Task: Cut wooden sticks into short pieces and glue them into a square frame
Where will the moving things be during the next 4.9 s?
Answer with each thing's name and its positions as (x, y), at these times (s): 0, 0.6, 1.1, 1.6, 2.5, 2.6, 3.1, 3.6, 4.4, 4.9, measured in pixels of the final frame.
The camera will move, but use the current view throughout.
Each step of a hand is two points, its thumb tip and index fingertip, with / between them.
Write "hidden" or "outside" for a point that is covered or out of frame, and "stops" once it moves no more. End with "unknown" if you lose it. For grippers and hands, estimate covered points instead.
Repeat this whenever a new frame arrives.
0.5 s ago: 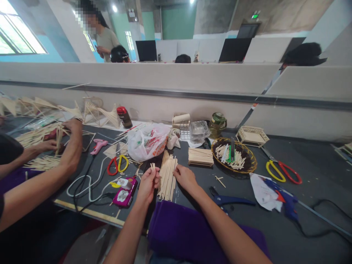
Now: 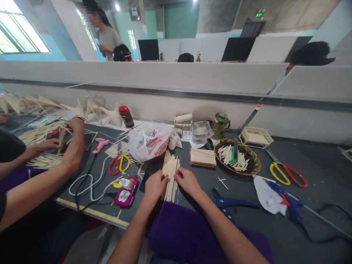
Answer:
bundle of short wooden sticks: hidden hidden (176, 177) (161, 174) (165, 171) (165, 170) (192, 175) (201, 186) (207, 184) (187, 176)
long wooden stick: hidden hidden hidden hidden hidden hidden (202, 183) (210, 181) (218, 170) (213, 170)
left hand: (168, 179)/(164, 180) (166, 176)/(163, 178) (179, 180)/(176, 184) (164, 177)/(160, 179) (164, 174)/(162, 176) (168, 173)/(166, 178) (197, 176)/(200, 180) (206, 187)/(212, 187) (214, 189)/(216, 188) (199, 173)/(199, 176)
right hand: (177, 176)/(176, 177) (181, 179)/(180, 181) (180, 171)/(180, 179) (180, 177)/(179, 175) (186, 181)/(183, 181) (186, 179)/(183, 180) (206, 167)/(205, 171) (213, 168)/(213, 173) (212, 180)/(208, 180) (213, 176)/(210, 178)

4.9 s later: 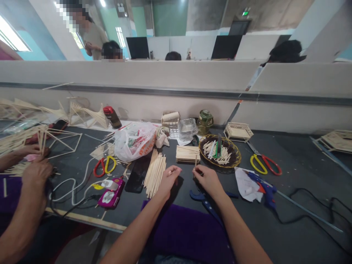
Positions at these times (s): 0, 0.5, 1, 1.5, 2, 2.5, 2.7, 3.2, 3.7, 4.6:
bundle of short wooden sticks: (170, 173) (186, 175) (184, 177) (186, 180) (186, 174) (187, 175) (187, 175) (188, 175) (186, 177) (181, 180)
long wooden stick: (195, 166) (200, 167) (209, 163) (198, 165) (193, 165) (196, 165) (195, 165) (202, 166) (190, 168) (201, 166)
blue cutting pliers: (205, 199) (205, 199) (205, 199) (205, 199) (205, 199) (205, 199) (205, 199) (205, 199) (207, 199) (207, 188)
left hand: (181, 169)/(181, 172) (195, 173)/(198, 176) (197, 181)/(198, 189) (193, 176)/(194, 182) (188, 177)/(192, 181) (192, 177)/(194, 180) (191, 177)/(194, 181) (199, 179)/(201, 182) (193, 176)/(192, 178) (186, 181)/(190, 187)
right hand: (195, 171)/(193, 173) (196, 171)/(194, 174) (199, 175)/(197, 176) (194, 172)/(191, 174) (193, 173)/(189, 174) (194, 172)/(191, 173) (194, 173)/(191, 174) (196, 172)/(194, 174) (212, 215)/(207, 187) (211, 199)/(203, 178)

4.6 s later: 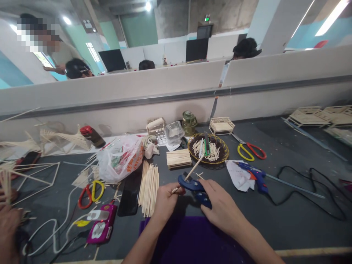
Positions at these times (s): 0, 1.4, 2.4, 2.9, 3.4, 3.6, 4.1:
bundle of short wooden sticks: (175, 191) (180, 191) (177, 188) stops
blue cutting pliers: (200, 194) (198, 194) (195, 191) (195, 191) (197, 187) stops
right hand: (208, 203)/(196, 183) (203, 201)/(196, 194) (200, 198)/(194, 193) (199, 198)/(194, 193) (194, 194)/(198, 191) (194, 191)/(197, 190) (196, 191)/(198, 191)

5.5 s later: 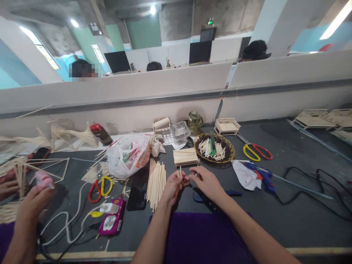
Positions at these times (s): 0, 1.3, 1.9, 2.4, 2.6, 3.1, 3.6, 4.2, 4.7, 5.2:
bundle of short wooden sticks: (179, 173) (188, 180) (188, 181) (186, 184) (187, 181) (189, 187) (188, 184) (190, 185) (194, 181) (196, 179)
left hand: (184, 175)/(185, 175) (194, 182)/(191, 176) (194, 182)/(192, 180) (192, 184)/(189, 171) (194, 186)/(189, 170) (196, 188)/(190, 170) (194, 186)/(188, 170) (195, 185)/(190, 169) (198, 192)/(195, 176) (198, 184)/(199, 191)
right hand: (191, 176)/(189, 172) (195, 172)/(191, 173) (226, 165)/(212, 173) (196, 174)/(193, 173) (193, 178)/(189, 175) (190, 179)/(190, 179) (192, 178)/(189, 176) (193, 177)/(189, 175) (197, 172)/(195, 172) (197, 171)/(196, 172)

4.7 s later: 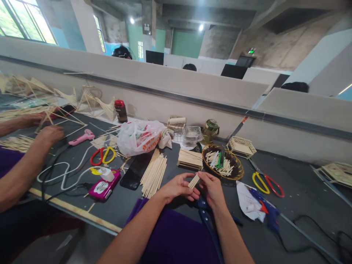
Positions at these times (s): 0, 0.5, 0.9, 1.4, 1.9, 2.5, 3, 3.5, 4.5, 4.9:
bundle of short wooden sticks: (194, 181) (196, 179) (197, 177) (202, 175) (201, 171) (201, 172) (199, 181) (195, 181) (194, 177) (192, 179)
left hand: (195, 191)/(196, 177) (197, 184)/(195, 193) (196, 182)/(194, 191) (196, 182)/(194, 188) (197, 184)/(197, 187) (196, 183)/(199, 187) (192, 182)/(189, 186) (188, 178)/(185, 183) (181, 176)/(183, 171) (187, 180)/(188, 177)

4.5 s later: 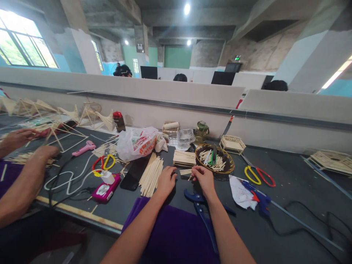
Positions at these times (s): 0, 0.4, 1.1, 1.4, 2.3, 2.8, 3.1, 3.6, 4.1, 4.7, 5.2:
small wooden stick offcuts: hidden hidden hidden (202, 181) (202, 181) (201, 179) (203, 167) (212, 174) stops
rectangular wooden stick panel: (184, 158) (184, 158) (184, 158) (184, 158) (184, 158) (184, 158) (184, 158) (179, 162) (181, 163) (178, 163) (178, 163)
left hand: (176, 175)/(178, 170) (182, 178)/(183, 175) (182, 177)/(184, 179) (180, 177)/(184, 179) (178, 174)/(182, 174) (179, 173)/(182, 172) (181, 173)/(185, 173) (184, 176)/(187, 177) (177, 158)/(179, 155) (177, 153)/(180, 153) (173, 148)/(175, 149)
right hand: (192, 169)/(191, 169) (188, 171)/(187, 172) (196, 176)/(191, 173) (208, 173)/(204, 171) (207, 177)/(205, 179) (205, 180)/(204, 182) (205, 169)/(205, 170) (210, 172)/(210, 174) stops

